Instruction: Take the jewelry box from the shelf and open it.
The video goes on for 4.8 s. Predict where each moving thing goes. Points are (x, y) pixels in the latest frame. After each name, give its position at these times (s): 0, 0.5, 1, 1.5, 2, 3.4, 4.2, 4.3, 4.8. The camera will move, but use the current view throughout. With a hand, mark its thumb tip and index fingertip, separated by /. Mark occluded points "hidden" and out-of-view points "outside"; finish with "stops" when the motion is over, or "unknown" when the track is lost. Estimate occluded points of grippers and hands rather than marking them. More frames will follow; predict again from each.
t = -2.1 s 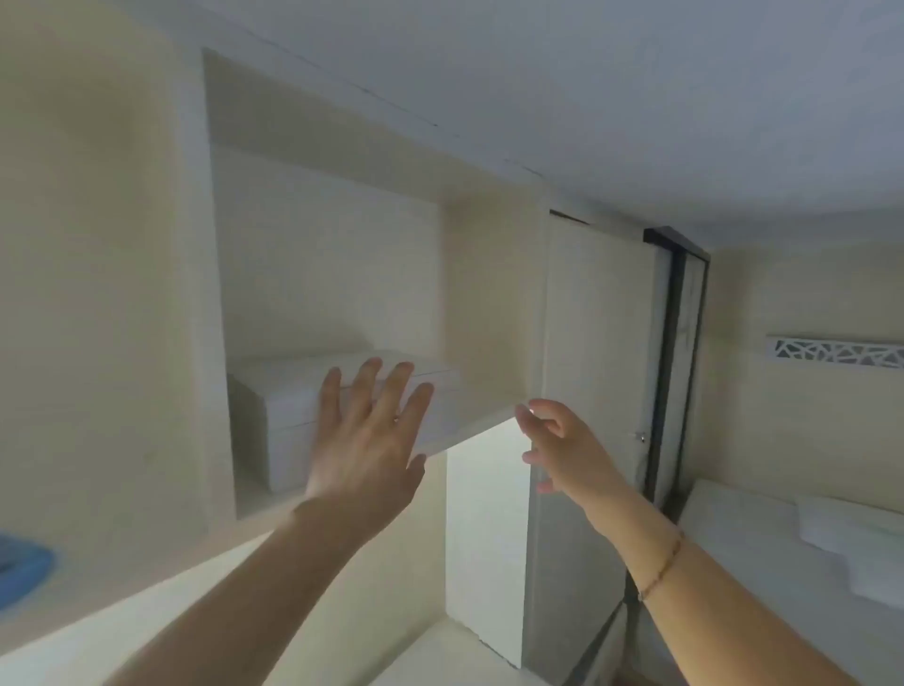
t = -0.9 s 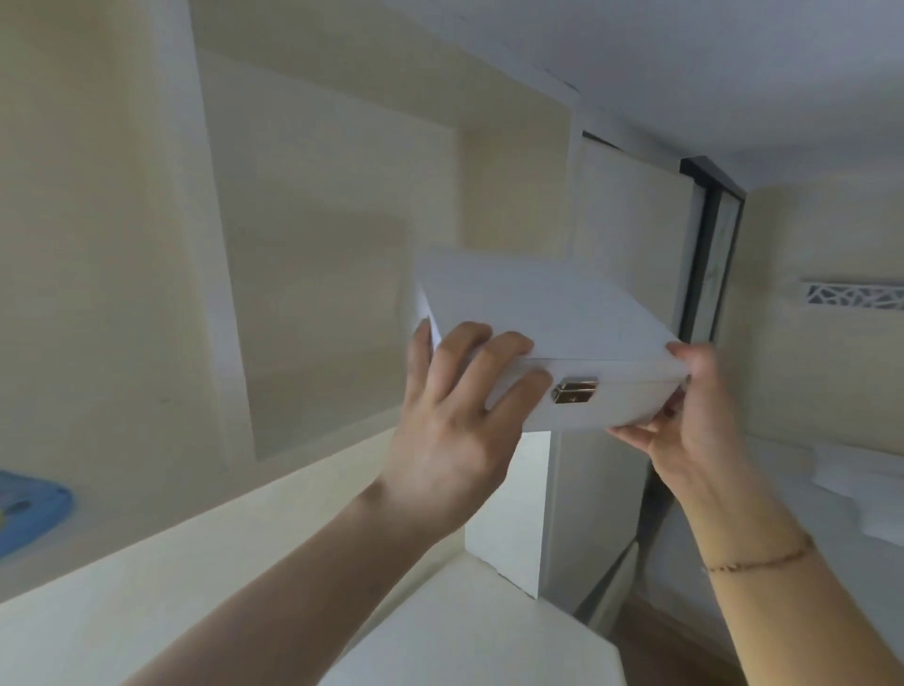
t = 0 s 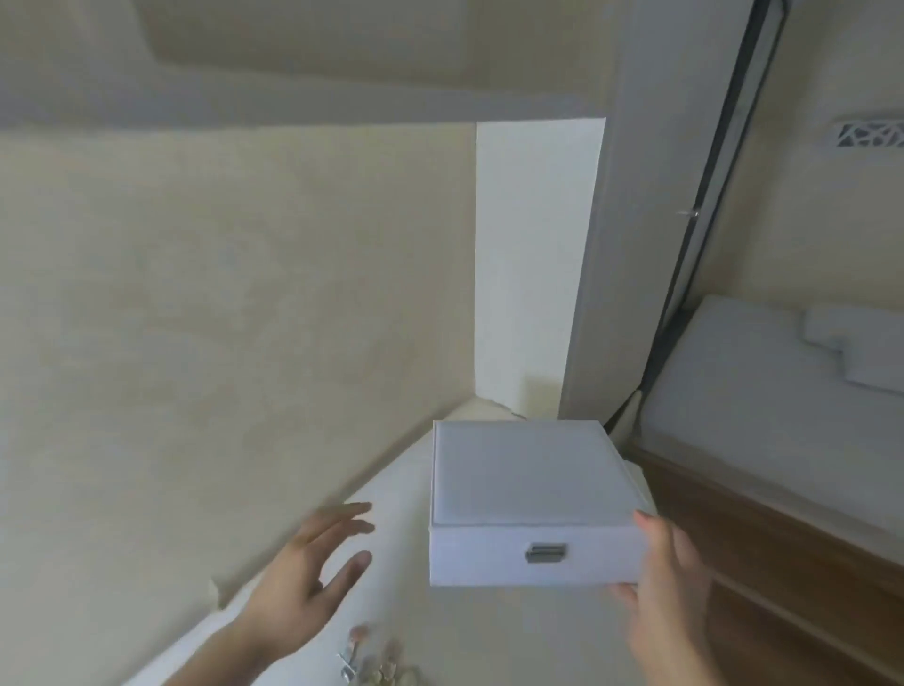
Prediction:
white jewelry box: (537, 502) (471, 568) (458, 560) (453, 570) (459, 572) (452, 539) (459, 614) stops
jewelry box insert tray: hidden hidden hidden hidden hidden (457, 575) (445, 527) (450, 523) (644, 499)
left hand: (370, 552)/(380, 532) (393, 602)/(398, 574) (382, 578)/(371, 574) (379, 579)/(371, 576) (379, 558)/(378, 567) (398, 579)/(404, 514) (374, 536)/(385, 542) (372, 529)/(395, 535) (451, 655)/(456, 602)
right hand: (636, 514)/(635, 512) (554, 551)/(560, 551) (494, 605)/(510, 614) (445, 594)/(477, 606) (443, 593)/(475, 594) (428, 544)/(448, 538) (431, 504)/(437, 483) (485, 502)/(507, 461) (716, 559)/(720, 562)

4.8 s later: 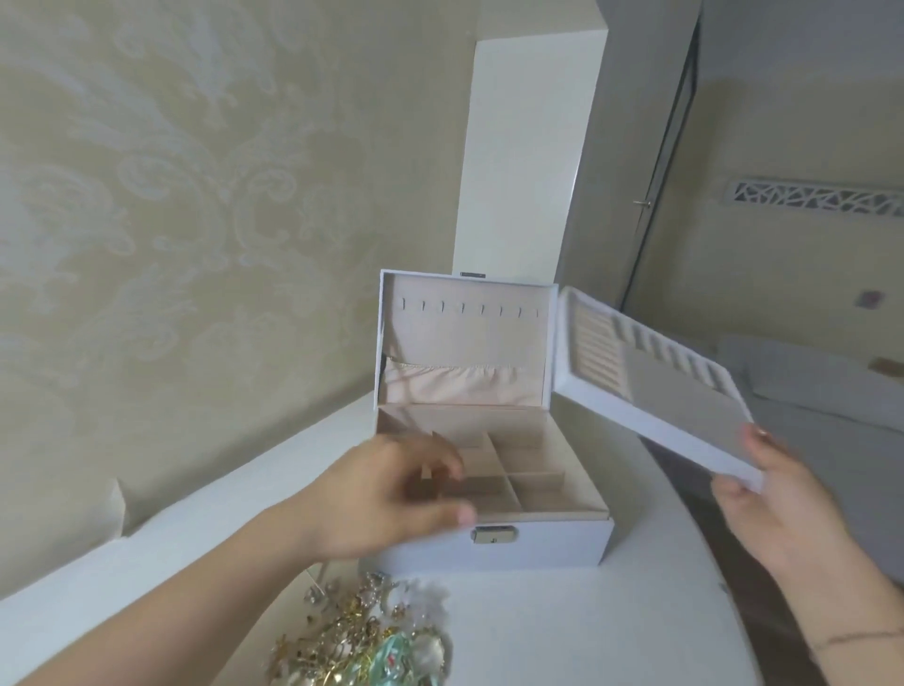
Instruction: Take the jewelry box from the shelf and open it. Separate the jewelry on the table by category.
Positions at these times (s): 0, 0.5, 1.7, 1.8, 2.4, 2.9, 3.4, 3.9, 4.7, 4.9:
white jewelry box: (477, 424) (458, 408) (442, 385) stops
jewelry box insert tray: (655, 385) (637, 462) (610, 456) stops
pile of mixed jewelry: (367, 636) (367, 636) (367, 636) (367, 636) outside outside outside outside stops
mint green ribbon earring: hidden hidden hidden hidden hidden hidden outside (397, 615) (401, 527) (391, 540)
left hand: (477, 510)/(466, 479) (430, 505)/(418, 491) (369, 494)/(356, 428) (370, 501)/(368, 451) (293, 460)/(328, 484) (349, 531)/(372, 556) outside (386, 486)/(471, 585) (385, 518)/(389, 542) (384, 513)/(394, 544)
right hand: (736, 432)/(744, 429) (692, 467)/(695, 461) outside/(380, 635) outside/(355, 617) outside/(257, 612) unknown

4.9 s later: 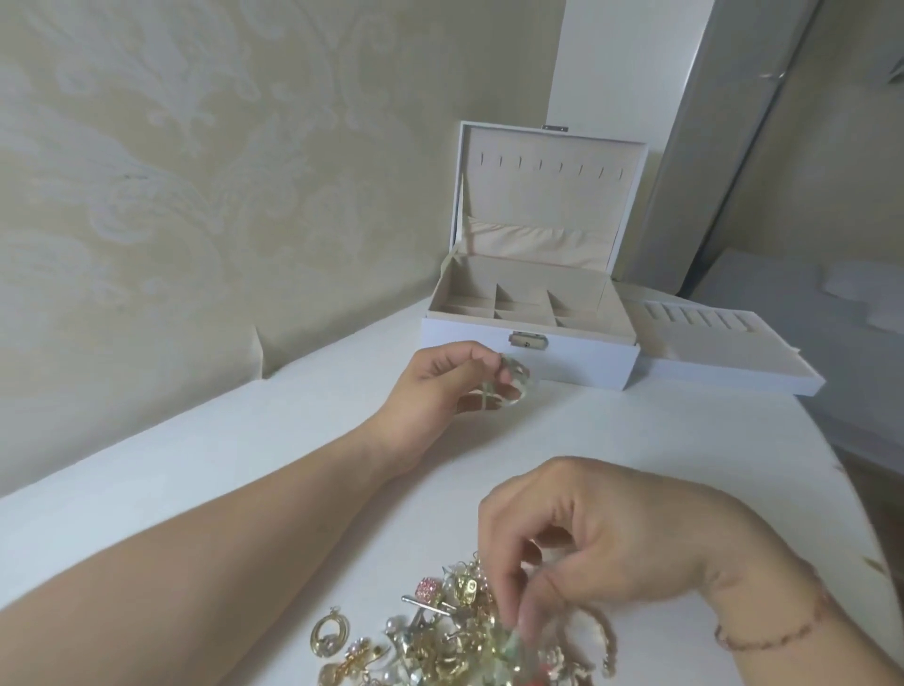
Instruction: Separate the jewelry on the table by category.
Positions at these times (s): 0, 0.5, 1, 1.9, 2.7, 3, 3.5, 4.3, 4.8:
mint green ribbon earring: (506, 382) (521, 416) (496, 380) (464, 380) hidden hidden hidden hidden (428, 381)
mint green ribbon earring: (508, 645) (551, 413) (523, 367) (491, 443) (498, 449) (488, 456) (488, 456) (485, 407) (463, 394)
translucent white flower earrings: (548, 599) (548, 599) (548, 599) (548, 599) (532, 588) (543, 560) (605, 399) (535, 427) (527, 420)
left hand: (498, 360)/(510, 385) (535, 365)/(567, 401) (507, 355)/(521, 362) (470, 367)/(465, 389) (490, 418)/(490, 415) (481, 392)/(494, 384) (511, 431)/(503, 407) (492, 429)/(486, 386) (445, 381)/(441, 364)
right hand: (508, 616)/(505, 604) (588, 342)/(588, 339) (549, 378)/(550, 367) (553, 410)/(541, 398) (536, 602)/(518, 575) (536, 528)/(539, 531) (591, 369)/(587, 376) (528, 440)/(510, 421) (513, 426)/(498, 420)

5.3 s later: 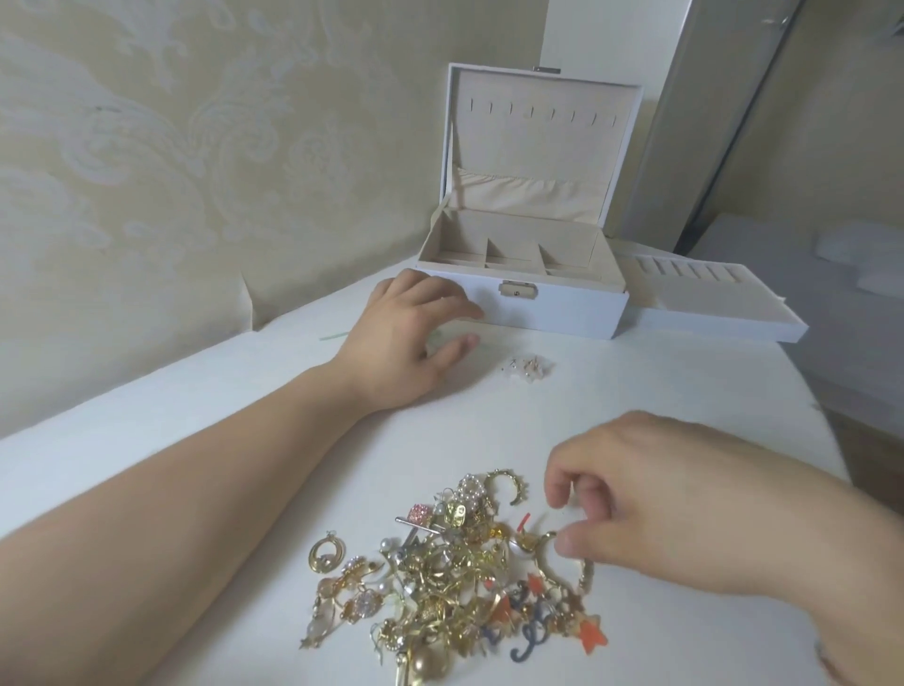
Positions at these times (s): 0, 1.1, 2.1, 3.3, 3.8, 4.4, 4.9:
pile of mixed jewelry: (452, 580) (452, 580) (460, 604) (454, 611) (457, 608) (458, 609) (463, 593)
large gold hoop earring: (565, 566) (510, 368) (513, 379) stops
left hand: (472, 332)/(476, 314) (512, 331)/(507, 357) (520, 344)/(513, 366) stops
right hand: (541, 535)/(542, 491) (453, 611)/(447, 582) (463, 592)/(462, 563) (457, 590)/(426, 576) (501, 593)/(433, 560) (479, 621)/(443, 573) (486, 464)/(477, 464)

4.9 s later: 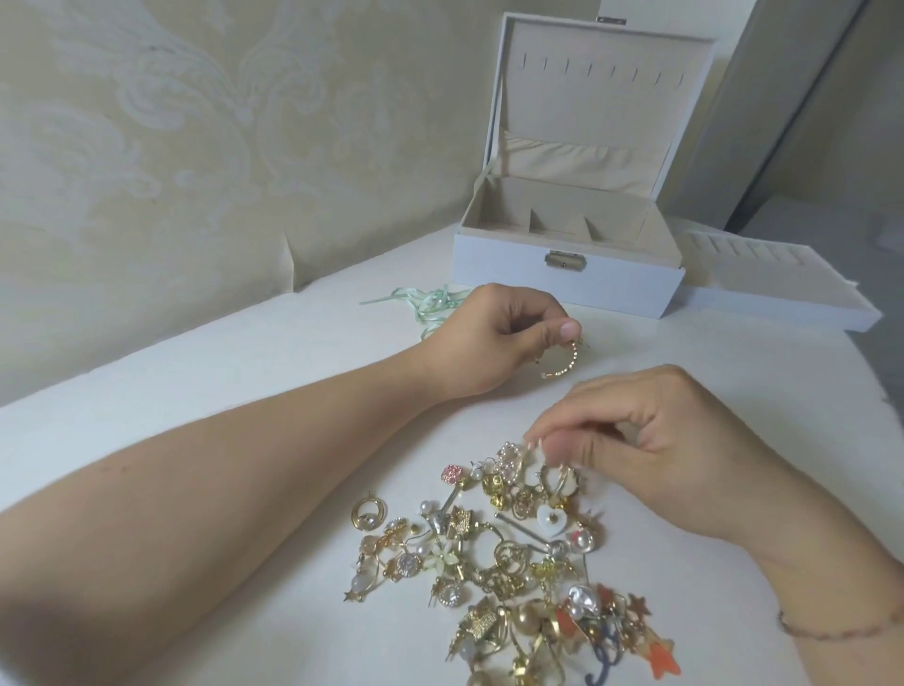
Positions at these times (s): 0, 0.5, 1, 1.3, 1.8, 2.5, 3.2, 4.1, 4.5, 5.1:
large gold hoop earring: (558, 358) (594, 362) (587, 377) (679, 341) (649, 352) stops
large gold hoop earring: (534, 461) (596, 356) (592, 371) (681, 338) (651, 349) stops
small beaded gold hoop earring: (559, 480) (559, 480) (559, 480) (559, 480) (559, 480) (614, 380) (585, 337) stops
twisted gold dangle earring: hidden hidden hidden hidden hidden outside outside outside (528, 638) (543, 666)
left hand: (569, 324)/(565, 345) (584, 321)/(588, 348) (585, 353)/(586, 364) (540, 299)/(555, 294) (518, 301)/(541, 284) (603, 360)/(588, 376) (568, 321)/(560, 339) stops
right hand: (536, 437)/(526, 435) (616, 335)/(609, 351) (592, 359)/(593, 376) (696, 330)/(701, 354) (654, 333)/(665, 343) (604, 375)/(613, 369) (544, 513)/(534, 504) (584, 579)/(538, 538) (576, 601)/(569, 584) (607, 467)/(602, 467)

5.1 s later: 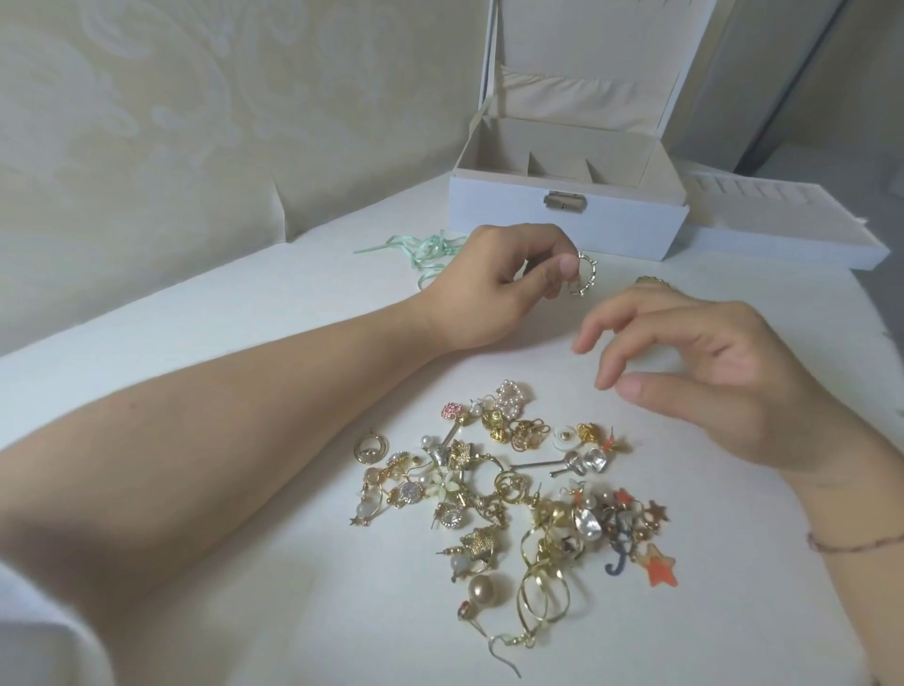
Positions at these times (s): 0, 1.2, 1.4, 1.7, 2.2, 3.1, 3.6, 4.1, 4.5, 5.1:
small beaded gold hoop earring: (581, 273) (579, 274) (580, 274) (581, 275) (582, 274) (586, 276) (599, 284) (649, 270) (718, 292) (729, 286)
small beaded gold hoop earring: (486, 475) hidden hidden hidden (487, 456) (499, 437) (621, 286) (658, 271) (723, 292) (736, 286)
twisted gold dangle earring: (542, 577) (572, 432) (576, 455) (575, 534) (565, 578) stops
left hand: (563, 258)/(564, 281) (565, 257)/(559, 282) (566, 257)/(559, 284) (567, 258)/(563, 284) (569, 257)/(565, 281) (575, 264)/(571, 282) (591, 276)/(580, 297) (586, 289)/(587, 302) (541, 228)/(555, 235) (537, 225)/(545, 227)
right hand: (605, 394)/(601, 396) (598, 407)/(582, 414) (601, 406)/(578, 419) (590, 496)/(585, 495) (474, 441)/(481, 445) (502, 443)/(500, 429) (626, 285)/(633, 291) (666, 261)/(676, 254) (722, 282)/(718, 281) (525, 365)/(510, 355)

